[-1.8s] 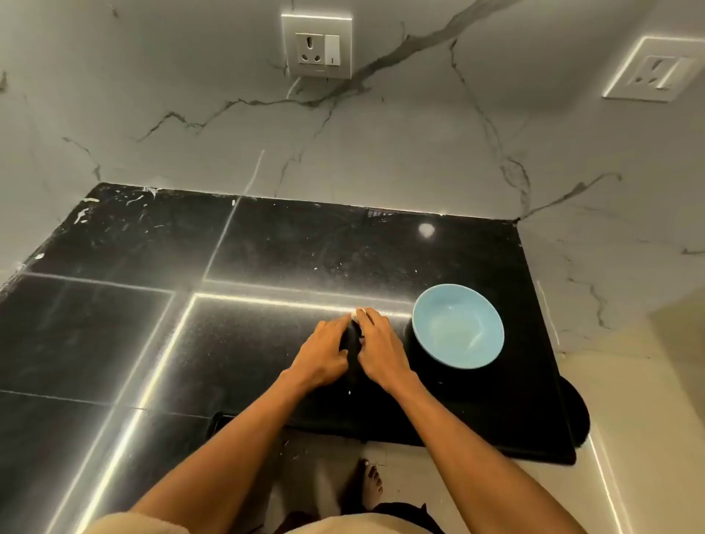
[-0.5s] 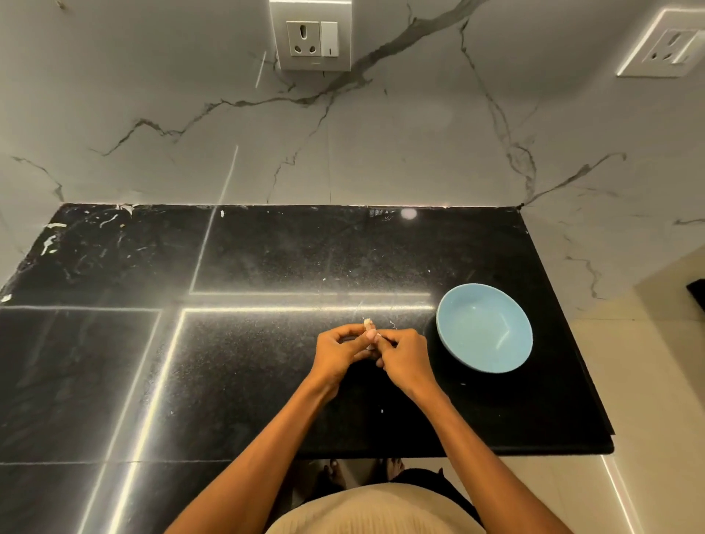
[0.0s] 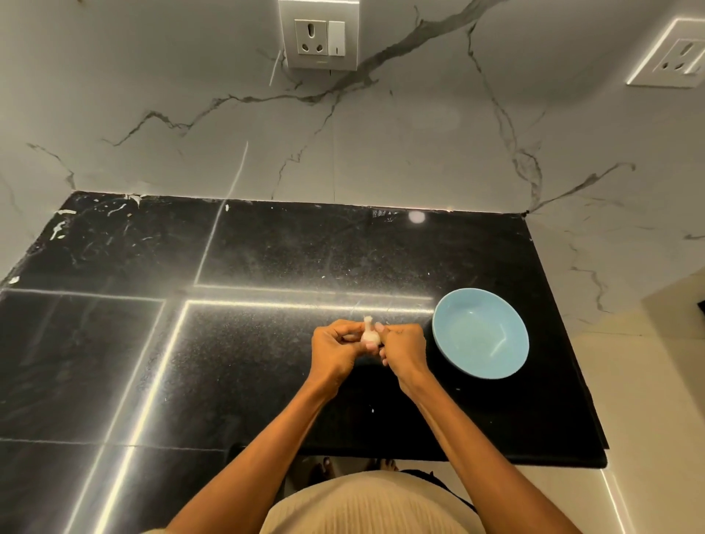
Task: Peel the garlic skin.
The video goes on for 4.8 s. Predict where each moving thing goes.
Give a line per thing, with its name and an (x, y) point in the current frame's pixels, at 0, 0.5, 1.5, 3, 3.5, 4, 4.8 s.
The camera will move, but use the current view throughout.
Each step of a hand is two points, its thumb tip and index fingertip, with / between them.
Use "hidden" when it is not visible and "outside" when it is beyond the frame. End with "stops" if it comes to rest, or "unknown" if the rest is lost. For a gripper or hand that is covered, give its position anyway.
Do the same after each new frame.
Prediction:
small white garlic bulb: (370, 337) (365, 336) (365, 327) (356, 324) (360, 323) (366, 318) (359, 318)
left hand: (373, 351)/(374, 334) (368, 342)/(367, 327) (373, 335)/(362, 332) (361, 329)/(361, 319) (364, 327)/(362, 318) (369, 312)/(369, 312) (361, 316)/(361, 311)
right hand: (375, 327)/(367, 343) (375, 346)/(364, 337) (367, 313)/(366, 317) (356, 317)/(351, 315) (365, 310)/(356, 320) (373, 301)/(361, 321) (368, 312)/(354, 313)

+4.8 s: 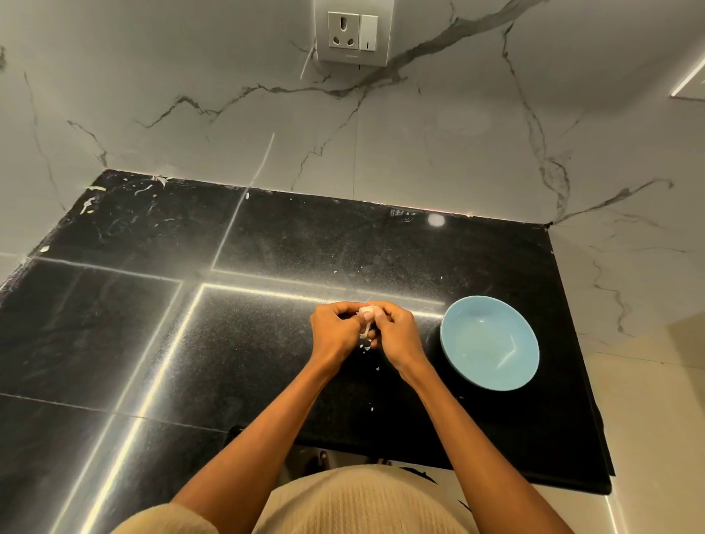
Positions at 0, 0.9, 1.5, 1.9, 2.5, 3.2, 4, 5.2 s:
right hand: (376, 310)/(363, 309) (374, 317)/(368, 315) (372, 317)/(367, 326) (376, 315)/(370, 322) (380, 320)/(370, 325) (365, 315)/(361, 311) (371, 314)/(360, 324) (368, 305)/(363, 328)

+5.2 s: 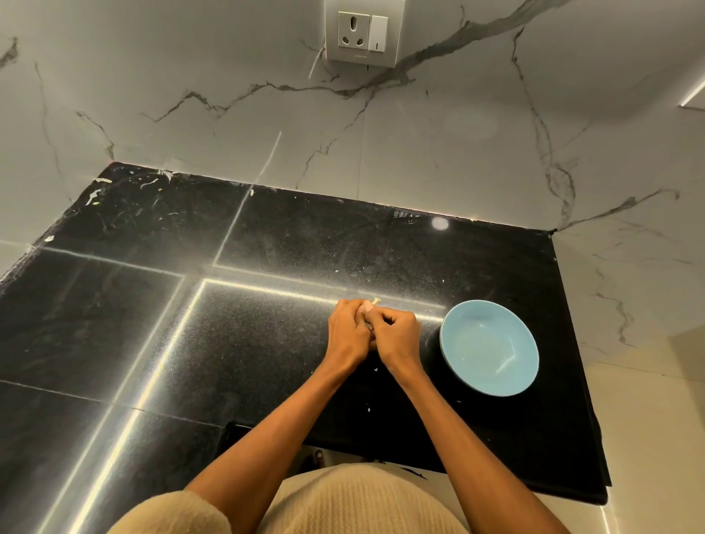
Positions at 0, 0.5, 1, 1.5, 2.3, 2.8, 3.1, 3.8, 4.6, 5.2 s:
small white garlic bulb: (367, 310) (371, 310) (367, 308) (372, 313) (379, 311) (381, 319) (382, 317) (383, 320) (383, 317) (381, 315)
left hand: (362, 309)/(373, 314) (361, 305)/(365, 322) (356, 300)/(365, 314) (354, 313)/(362, 307) (359, 317)/(363, 311) (353, 333)/(356, 321) (356, 334)/(358, 314) (375, 338)/(373, 323) (365, 328)/(369, 324) (375, 321)/(378, 312)
right hand: (368, 305)/(362, 328) (369, 303)/(358, 323) (361, 303)/(352, 317) (376, 311)/(365, 317) (375, 309)/(371, 312) (377, 321)/(373, 324) (375, 318)/(371, 314) (376, 326)/(373, 310) (376, 318)/(373, 314) (373, 320)/(378, 312)

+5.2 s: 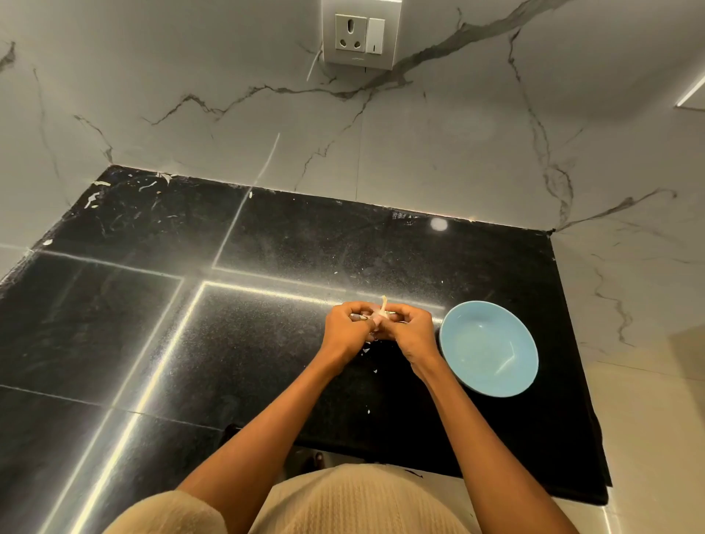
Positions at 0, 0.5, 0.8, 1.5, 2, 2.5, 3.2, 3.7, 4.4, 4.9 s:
left hand: (375, 322)/(378, 313) (384, 319)/(376, 318) (379, 313)/(380, 320) (364, 307)/(375, 307) (369, 318)/(373, 317) (359, 325)/(358, 320) (372, 316)/(372, 311) (382, 317)/(386, 305) (380, 323)/(383, 317) (380, 322)/(380, 329)
right hand: (372, 321)/(378, 313) (378, 314)/(375, 313) (381, 314)/(375, 311) (380, 307)/(377, 305) (382, 320)/(375, 315) (386, 320)/(382, 320) (374, 320)/(372, 313) (379, 315)/(374, 310) (383, 313)/(378, 327) (387, 318)/(383, 333)

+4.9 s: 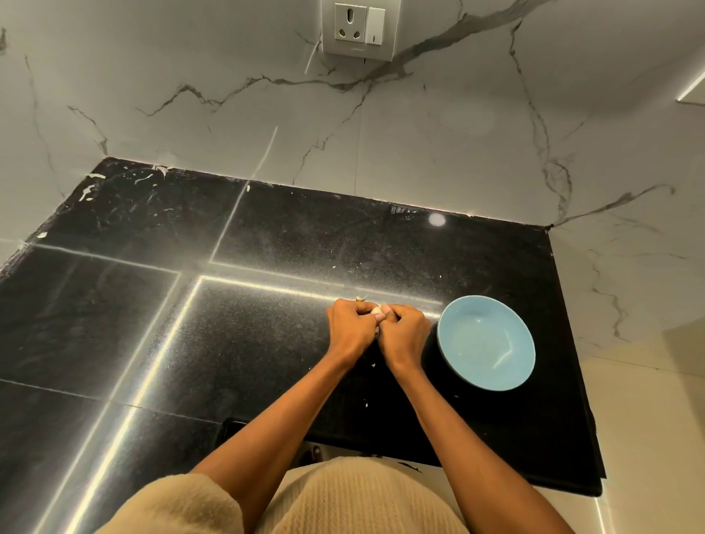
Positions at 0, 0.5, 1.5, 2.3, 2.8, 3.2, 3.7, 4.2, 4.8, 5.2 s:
left hand: (379, 316)/(378, 324) (374, 304)/(381, 302) (368, 317)/(378, 310) (374, 322)/(373, 320) (374, 311)/(373, 326) (363, 315)/(369, 319) (365, 316)/(369, 306) (361, 312)/(365, 309) (363, 316)/(366, 309) (369, 316)/(370, 315)
right hand: (386, 313)/(382, 328) (382, 305)/(380, 316) (376, 314)/(378, 336) (377, 305)/(372, 308) (379, 301)/(378, 303) (381, 298)/(376, 298) (382, 329)/(381, 332) (377, 312)/(371, 306) (367, 315)/(369, 308) (374, 313)/(372, 311)

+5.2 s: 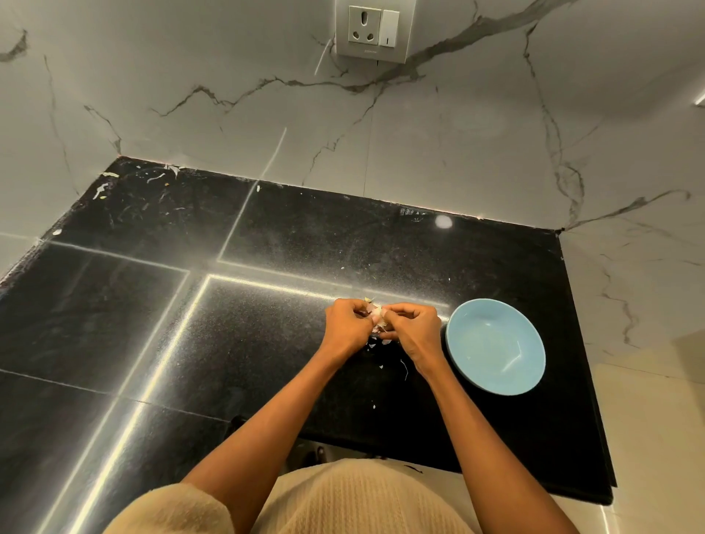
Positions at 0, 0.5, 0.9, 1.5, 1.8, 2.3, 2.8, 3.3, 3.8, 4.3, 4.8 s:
small white garlic bulb: (378, 316) (378, 316) (378, 313) (379, 309) (381, 306) (379, 305) (382, 304) (383, 299) (384, 294) (386, 295) (383, 305)
left hand: (378, 317)/(379, 317) (381, 313)/(379, 320) (382, 310)/(375, 315) (375, 304)/(376, 309) (379, 299)/(382, 303) (381, 307)/(379, 300) (386, 308)/(381, 301) (385, 306)/(383, 296) (389, 296)/(386, 293) (388, 299)/(385, 289) (394, 313)/(386, 300)
right hand: (383, 315)/(380, 312) (380, 314)/(378, 310) (379, 313)/(379, 308) (379, 308)/(379, 301) (384, 303)/(382, 299) (385, 308)/(384, 293) (384, 302)/(383, 300) (386, 291)/(382, 297) (386, 295)/(384, 290) (391, 286)/(387, 288) (384, 290)/(382, 302)

